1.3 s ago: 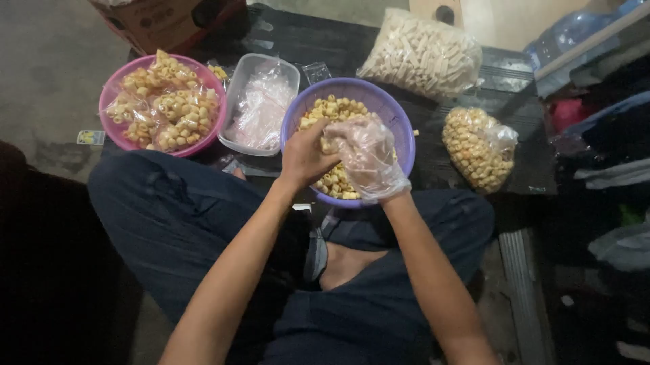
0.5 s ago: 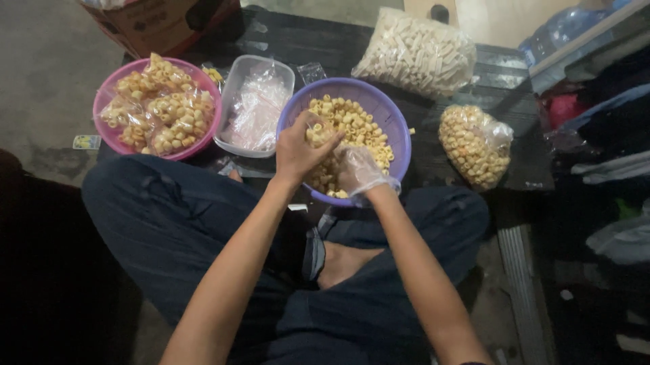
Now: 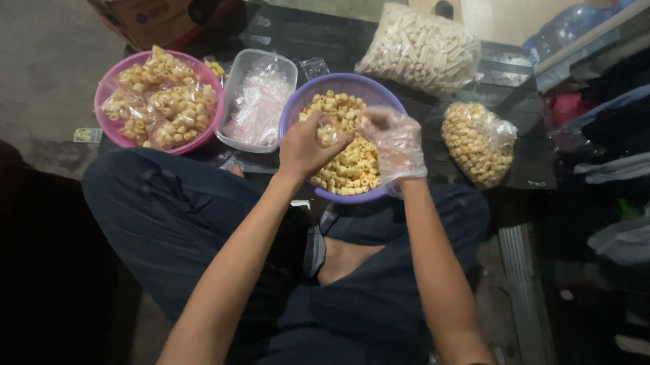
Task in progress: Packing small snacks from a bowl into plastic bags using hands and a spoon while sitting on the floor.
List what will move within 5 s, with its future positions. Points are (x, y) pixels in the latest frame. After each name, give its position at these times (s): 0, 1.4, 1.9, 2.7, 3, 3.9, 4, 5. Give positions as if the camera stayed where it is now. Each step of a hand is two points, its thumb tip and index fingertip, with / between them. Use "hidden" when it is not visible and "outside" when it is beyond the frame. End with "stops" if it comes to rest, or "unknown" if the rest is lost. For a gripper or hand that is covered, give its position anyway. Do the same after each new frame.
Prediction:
purple plastic colander: (345, 137) (345, 137) (345, 137) (353, 124) (357, 122) stops
clear plastic tub of bags: (257, 100) (257, 100) (257, 100) (257, 100) (257, 100) (271, 101) (268, 101) (274, 103)
small clear snack bag: (328, 134) (326, 138) (215, 67) (177, 94) (166, 113) stops
left hand: (350, 139)/(326, 122) (334, 138)/(326, 120) (231, 69)/(214, 45) (193, 95)/(177, 62) (274, 126)/(267, 90) (275, 116)/(263, 82) (277, 131)/(265, 90) (294, 119)/(273, 100)
right hand: (361, 124)/(363, 115) (325, 141)/(320, 128) (379, 122)/(379, 114) (330, 186)/(329, 182) (333, 183)/(340, 177) stops

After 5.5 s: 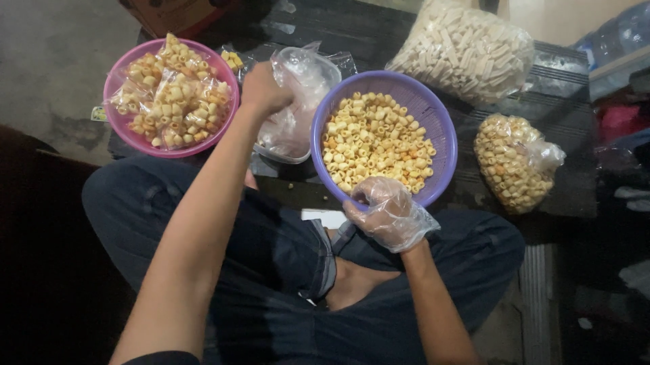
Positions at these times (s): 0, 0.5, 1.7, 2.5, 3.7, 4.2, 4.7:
clear plastic tub of bags: (295, 104) (293, 104) (286, 113) stops
left hand: (287, 91)/(276, 72) (308, 129)/(279, 85) (299, 143)/(275, 90) (328, 129)/(319, 104) (327, 128)/(319, 104) (326, 126)/(319, 104) (325, 126)/(314, 108)
right hand: (346, 205)/(357, 200) (346, 205)/(357, 199) (338, 210)/(348, 200) (363, 167)/(357, 152) (366, 160)/(355, 139) (352, 168)/(352, 159) (380, 144)/(378, 125)

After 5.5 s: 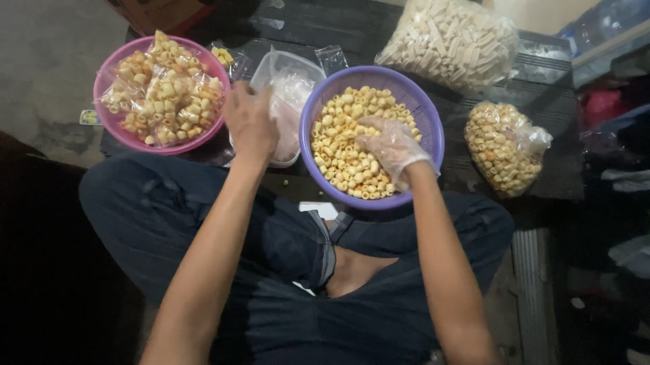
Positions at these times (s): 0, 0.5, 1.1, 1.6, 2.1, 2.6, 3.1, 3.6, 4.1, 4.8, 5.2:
small clear snack bag: (264, 101) (264, 107) (262, 107) (280, 112) (295, 125) (307, 132) (308, 136) stops
left hand: (274, 121)/(271, 93) (275, 103)/(270, 100) (260, 98)/(258, 92) (304, 117)/(281, 98) (320, 136)/(293, 112) (326, 143)/(307, 117) (326, 146)/(309, 121) (327, 147)/(310, 122) (329, 149)/(312, 123) (334, 151)/(316, 112) (335, 148)/(315, 114)
right hand: (353, 145)/(359, 122) (381, 138)/(390, 123) (361, 144)/(364, 130) (374, 140)/(387, 125) (371, 135)/(373, 121) (375, 136)/(379, 142) (349, 141)/(343, 132) (375, 112)/(381, 124) (360, 120)/(361, 134) (380, 148)/(371, 129) (389, 115)/(380, 106)

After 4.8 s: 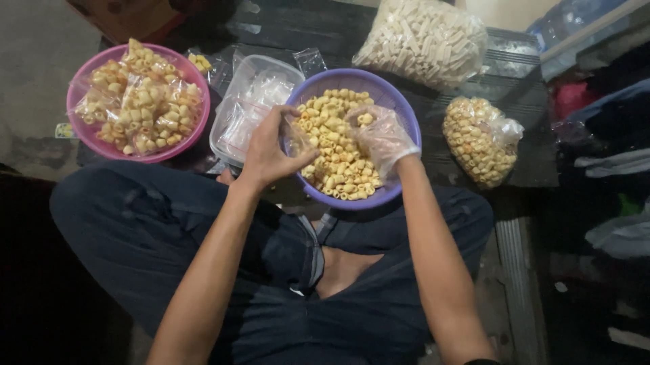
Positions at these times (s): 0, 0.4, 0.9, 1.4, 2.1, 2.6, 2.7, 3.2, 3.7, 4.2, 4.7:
small clear snack bag: (294, 138) (293, 136) (294, 138) (361, 170) (326, 102) (306, 35) (296, 33) (286, 80) (311, 127) (317, 140) (333, 158)
clear plastic glove: hidden hidden hidden (391, 119) (359, 119) (374, 50) (361, 36) (334, 47) (344, 59) stops
left hand: (316, 149)/(296, 112) (316, 146)/(295, 113) (314, 148)/(295, 117) (381, 170)/(373, 155) (337, 96)/(329, 95) (315, 32)/(306, 32) (304, 31)/(296, 31) (312, 94)/(285, 51) (336, 139)/(317, 111) (339, 152)/(323, 117) (344, 170)/(339, 123)
right hand: (362, 145)/(352, 127) (369, 112)/(359, 103) (366, 107)/(369, 96) (365, 90)/(371, 77) (354, 127)/(344, 111) (413, 57)/(422, 57) (405, 34)/(417, 37) (371, 40)/(393, 25) (367, 55)/(370, 56) (343, 120)/(346, 114) (342, 159)/(344, 148)

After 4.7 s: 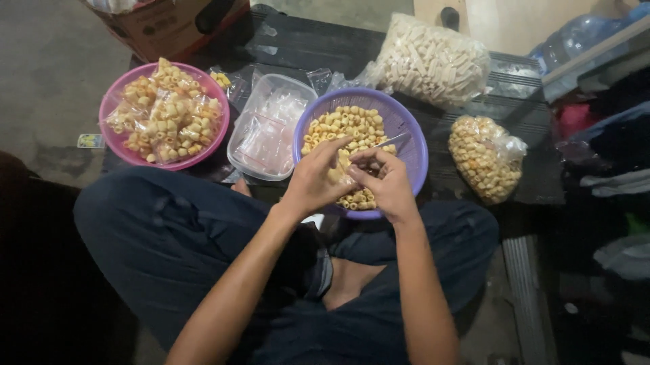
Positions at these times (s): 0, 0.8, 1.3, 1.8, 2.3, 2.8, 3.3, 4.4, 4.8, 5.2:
small clear snack bag: (342, 170) (354, 165) (356, 179) (352, 177) (344, 179) (339, 178) (328, 137) (329, 140) (337, 129) (323, 149)
metal spoon: (387, 142) (387, 142) (387, 142) (387, 142) (387, 142) (387, 142) (373, 150) (376, 152) (376, 167) (370, 159)
left hand: (353, 181)/(349, 137) (354, 182)/(365, 165) (345, 185)/(351, 180) (357, 186)/(360, 159) (357, 185)/(352, 158) (357, 189)/(353, 161) (345, 140)/(336, 121) (348, 141)/(334, 126) (355, 144)/(345, 115) (333, 151)/(323, 131)
right hand: (351, 171)/(352, 161) (364, 170)/(370, 165) (373, 173)/(371, 169) (364, 170)/(360, 164) (365, 175)/(356, 168) (358, 189)/(352, 185) (380, 155)/(377, 149) (393, 153)/(388, 148) (395, 159)/(390, 156) (385, 157)/(378, 149)

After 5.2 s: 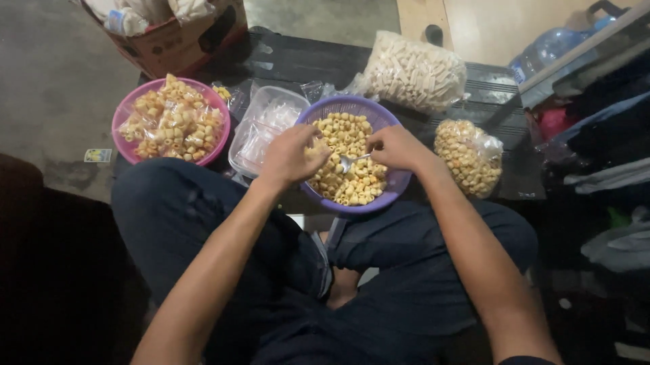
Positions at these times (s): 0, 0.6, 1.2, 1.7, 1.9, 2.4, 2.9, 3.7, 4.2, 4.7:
small clear snack bag: (317, 151) (328, 156) (303, 130) (301, 134) (304, 137) (319, 154) (306, 137) (304, 136) (315, 155) (326, 159)
metal spoon: (359, 158) (361, 147) (372, 132) (354, 157) (357, 159) (358, 145) (368, 115) (353, 156) (359, 148) (343, 155)
left hand: (326, 152)/(317, 135) (333, 166)/(333, 143) (322, 129)/(315, 114) (313, 128)/(310, 113) (324, 137)/(316, 128) (329, 156)/(324, 139) (328, 144)/(319, 130) (322, 140)/(317, 124) (325, 156)/(321, 142) (336, 162)/(332, 142)
right hand: (374, 158)/(368, 152) (381, 144)/(376, 137) (394, 135)/(392, 134) (367, 158)/(365, 154) (375, 158)/(372, 152) (382, 146)/(376, 138) (395, 125)/(389, 122) (368, 157)/(364, 152) (379, 149)/(377, 142) (359, 156)/(358, 151)

